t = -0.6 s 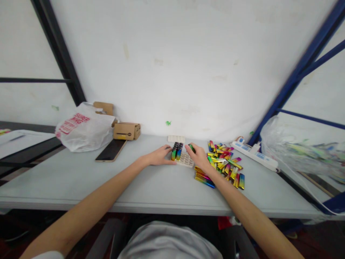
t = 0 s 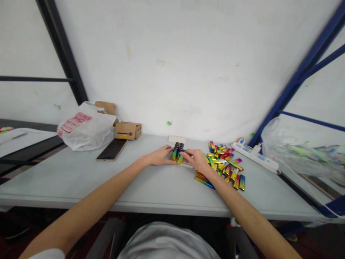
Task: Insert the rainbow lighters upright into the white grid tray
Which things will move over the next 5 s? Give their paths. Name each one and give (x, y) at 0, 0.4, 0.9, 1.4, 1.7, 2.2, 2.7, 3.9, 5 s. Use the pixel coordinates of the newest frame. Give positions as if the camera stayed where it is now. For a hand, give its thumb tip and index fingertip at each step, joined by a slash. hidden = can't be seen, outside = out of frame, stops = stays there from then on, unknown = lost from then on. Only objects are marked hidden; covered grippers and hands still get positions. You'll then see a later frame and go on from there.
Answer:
red-gold rainbow lighter: hidden hidden hidden hidden (202, 148) (199, 142) hidden (188, 149) (185, 149)
right hand: (179, 151)/(188, 161) (177, 156)/(185, 162) (196, 144)/(195, 148) (207, 148)/(206, 148) (204, 149)/(202, 148) (196, 143)/(196, 144) unknown

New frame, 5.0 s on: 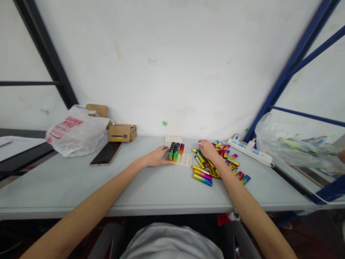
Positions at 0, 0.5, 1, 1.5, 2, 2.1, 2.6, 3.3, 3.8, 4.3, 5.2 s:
dark metallic rainbow lighter: hidden (197, 141) (193, 143) (189, 147) (188, 146) (188, 147) (189, 145) (182, 152) stops

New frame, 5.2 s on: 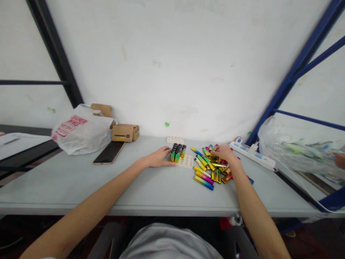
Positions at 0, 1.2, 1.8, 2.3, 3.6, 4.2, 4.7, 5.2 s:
red-gold rainbow lighter: (215, 150) (199, 147) (196, 149) (189, 152) (183, 154) stops
red-gold rainbow lighter: hidden hidden hidden hidden hidden (215, 148) (208, 137) (202, 142)
right hand: (213, 152)/(215, 154) (197, 137)/(201, 151) (194, 140)/(197, 152) (185, 146)/(187, 150) (213, 143)/(210, 144) (217, 148)/(217, 146) (205, 134)/(205, 135) unknown

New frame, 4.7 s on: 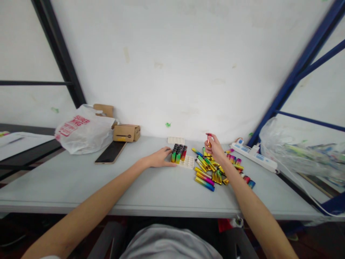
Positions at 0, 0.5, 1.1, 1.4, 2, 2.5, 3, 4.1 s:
red-gold rainbow lighter: (209, 138) (202, 143) (194, 149) (192, 150) (185, 156) stops
blue-gold rainbow lighter: (197, 153) (197, 153) (197, 153) (197, 153) (197, 153) (197, 153) (197, 153) (200, 144)

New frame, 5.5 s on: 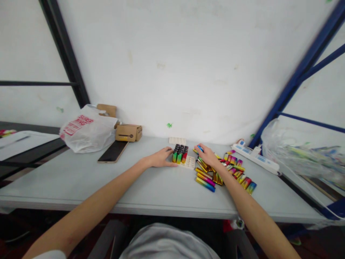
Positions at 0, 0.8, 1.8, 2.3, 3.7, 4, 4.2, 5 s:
blue-gold rainbow lighter: (201, 149) (198, 151) (185, 157) stops
blue-gold rainbow lighter: hidden hidden hidden hidden (202, 151) (200, 147) (200, 149) (192, 151)
right hand: (194, 147)/(196, 151) (192, 149)/(198, 156) (183, 158)/(187, 161) (198, 148)/(199, 152) (198, 140)/(198, 147) (193, 144)/(197, 153) (194, 148)/(197, 154) (190, 148)/(192, 153)

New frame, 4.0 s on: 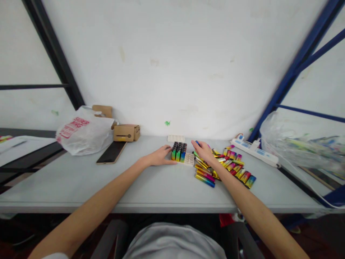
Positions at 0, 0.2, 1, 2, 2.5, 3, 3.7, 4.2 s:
blue-gold rainbow lighter: (198, 144) (198, 145) (190, 148) (188, 150) stops
green-gold rainbow lighter: hidden hidden hidden (199, 153) (197, 145) (199, 144) (200, 143) (191, 150)
right hand: (191, 141)/(196, 150) (193, 145)/(196, 151) (189, 146)/(191, 151) (199, 157)/(198, 152) (195, 147)/(193, 145) (191, 142)/(197, 150) (193, 140)/(194, 147) (189, 147)/(194, 153)

